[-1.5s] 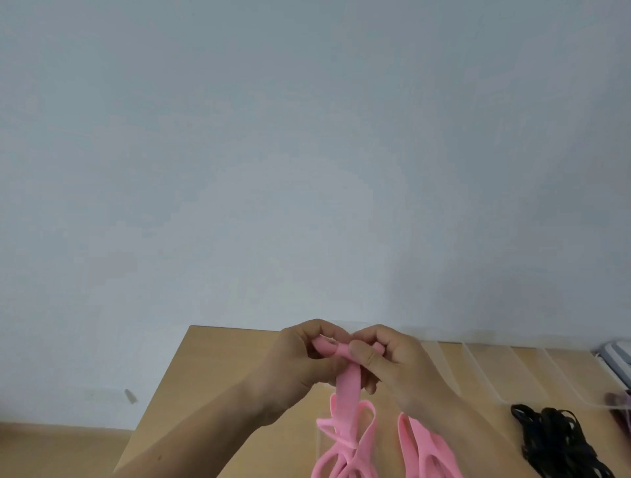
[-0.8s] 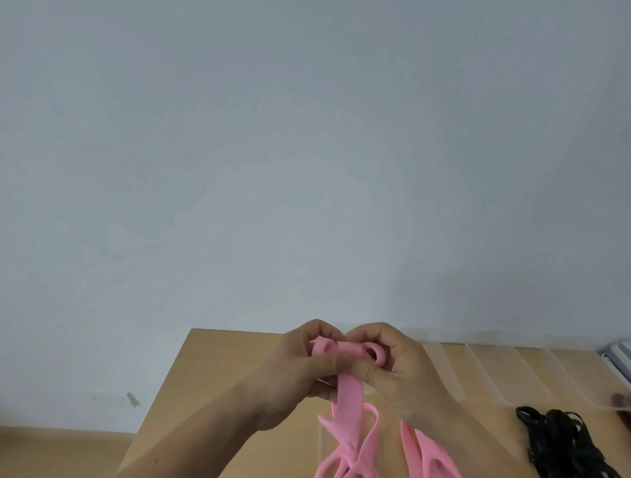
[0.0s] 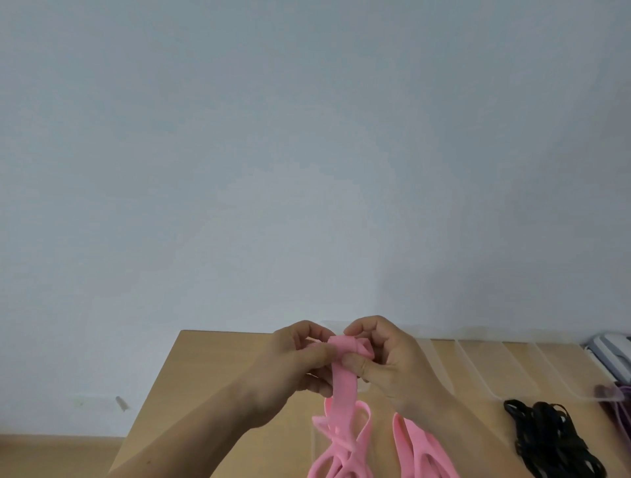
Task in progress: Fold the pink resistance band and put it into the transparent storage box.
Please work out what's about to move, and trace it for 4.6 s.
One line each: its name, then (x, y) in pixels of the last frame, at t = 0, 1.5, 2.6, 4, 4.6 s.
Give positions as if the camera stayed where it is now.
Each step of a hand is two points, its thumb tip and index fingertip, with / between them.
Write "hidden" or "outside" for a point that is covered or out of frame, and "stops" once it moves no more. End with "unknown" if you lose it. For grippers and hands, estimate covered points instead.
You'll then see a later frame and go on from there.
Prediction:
left hand: (338, 354)/(335, 348) (354, 366)/(338, 345) (346, 361)/(343, 346) (352, 383)/(341, 353) (347, 373)/(353, 366)
right hand: (340, 357)/(343, 337) (347, 359)/(347, 339) (347, 349)/(349, 347) (346, 358)/(343, 368) (344, 380)/(347, 344)

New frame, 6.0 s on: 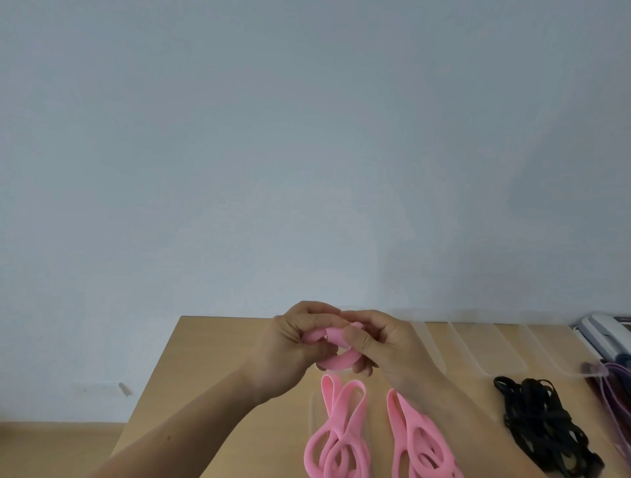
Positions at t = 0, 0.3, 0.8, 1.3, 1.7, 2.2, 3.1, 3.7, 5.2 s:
pink figure-eight resistance band: (336, 343) (343, 334) (332, 334) (321, 339) (305, 329) (287, 324) (336, 321) (325, 328) (337, 323)
left hand: (329, 348)/(350, 328) (339, 348)/(350, 314) (332, 338)/(313, 329) (318, 338)/(329, 329) (295, 324)/(304, 320) (279, 316)/(285, 317) (318, 332)/(308, 323) (310, 344)/(310, 335) (327, 338)/(330, 312)
right hand: (346, 334)/(338, 316) (344, 341)/(342, 317) (331, 350)/(337, 319) (315, 350)/(324, 325) (321, 328)/(324, 318) (285, 352)/(296, 315) (346, 323)/(346, 316) (342, 333)/(333, 328) (350, 332)/(342, 319)

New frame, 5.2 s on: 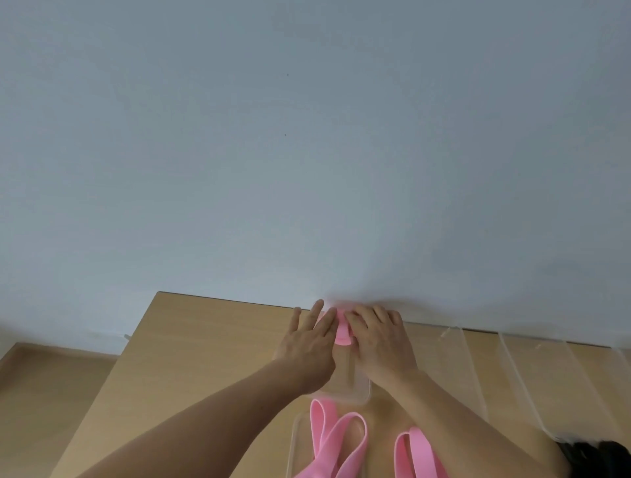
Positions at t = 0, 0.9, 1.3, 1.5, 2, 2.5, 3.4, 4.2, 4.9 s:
pink figure-eight resistance band: (339, 456) (339, 456) (339, 456) (339, 456) (330, 470) (335, 430) (333, 465) (330, 453) (329, 431)
left hand: (325, 346)/(335, 309) (314, 348)/(327, 310) (308, 409)/(322, 389) (293, 459)/(314, 437) outside/(326, 459) (336, 456)/(342, 452) (320, 429)/(312, 428) outside (311, 463)/(309, 438)
right hand: (358, 340)/(349, 321) (355, 344)/(347, 311) (341, 416)/(341, 399) (338, 477)/outside outside (371, 448)/(363, 468) (346, 429)/(321, 427) (341, 450)/(334, 458) (325, 454)/(317, 460)

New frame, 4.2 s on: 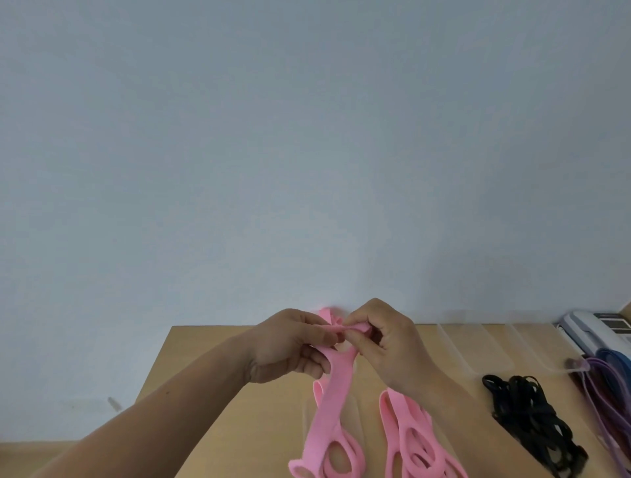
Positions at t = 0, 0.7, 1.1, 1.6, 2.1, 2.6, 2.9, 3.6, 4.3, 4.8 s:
pink figure-eight resistance band: (338, 381) (335, 366) (339, 374) (336, 372) (346, 373) (349, 370) (349, 357) (338, 362) stops
left hand: (337, 340)/(343, 348) (335, 333)/(331, 329) (337, 340)/(338, 348) (334, 350)/(332, 334) (346, 356)/(337, 343) (353, 350)/(348, 337) (347, 349)/(339, 335) (340, 345)/(329, 340) (337, 352)/(334, 349) (342, 348)/(336, 336)
right hand: (348, 332)/(346, 328) (341, 329)/(339, 326) (340, 340)/(336, 334) (341, 351)/(335, 329) (351, 351)/(346, 336) (357, 341)/(357, 329) (350, 336)/(353, 329) (340, 349)/(338, 330) (334, 341)/(339, 329) (342, 349)/(346, 323)

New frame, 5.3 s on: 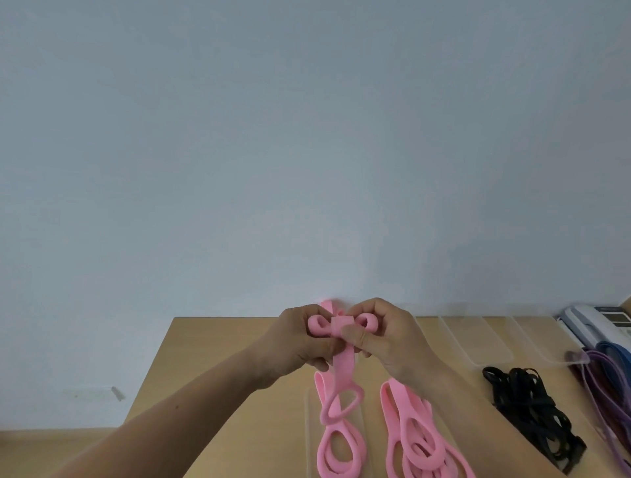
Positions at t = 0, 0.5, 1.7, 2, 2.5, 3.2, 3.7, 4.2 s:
pink figure-eight resistance band: (343, 346) (345, 347) (344, 346) (344, 346) (344, 346) (352, 350) (356, 350) (341, 324)
left hand: (343, 347)/(337, 334) (344, 329)/(342, 325) (346, 340)/(338, 326) (350, 346)/(340, 325) (340, 340)/(340, 342) (346, 354)/(350, 329) (348, 340)/(349, 335) (343, 340)/(338, 317)
right hand: (339, 331)/(346, 320) (345, 338)/(350, 315) (349, 327)/(346, 320) (345, 329)/(346, 335) (333, 352)/(340, 326) (357, 325)/(353, 336) (348, 348)/(350, 328) (347, 342)/(353, 318)

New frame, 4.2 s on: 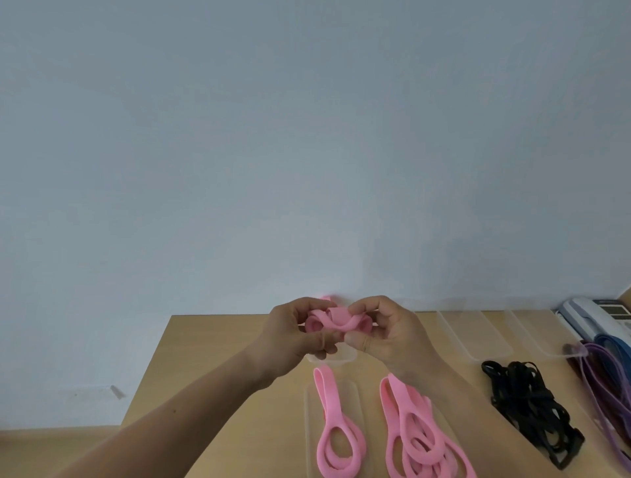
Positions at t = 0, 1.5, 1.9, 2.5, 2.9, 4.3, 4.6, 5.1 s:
pink figure-eight resistance band: (339, 321) (322, 336) (310, 357) (326, 332) (320, 336) (329, 330) stops
left hand: (342, 338)/(337, 314) (317, 319)/(315, 331) (297, 346)/(307, 360) (308, 342)/(300, 330) (303, 348)/(303, 336) (301, 400)/(304, 402) (300, 421)/(305, 424) (319, 431)/(333, 377)
right hand: (346, 339)/(351, 315) (312, 363)/(317, 317) (307, 367)/(311, 346) (333, 334)/(321, 317) (329, 336)/(317, 315) (337, 390)/(341, 398) (336, 431)/(353, 432) (354, 410)/(358, 412)

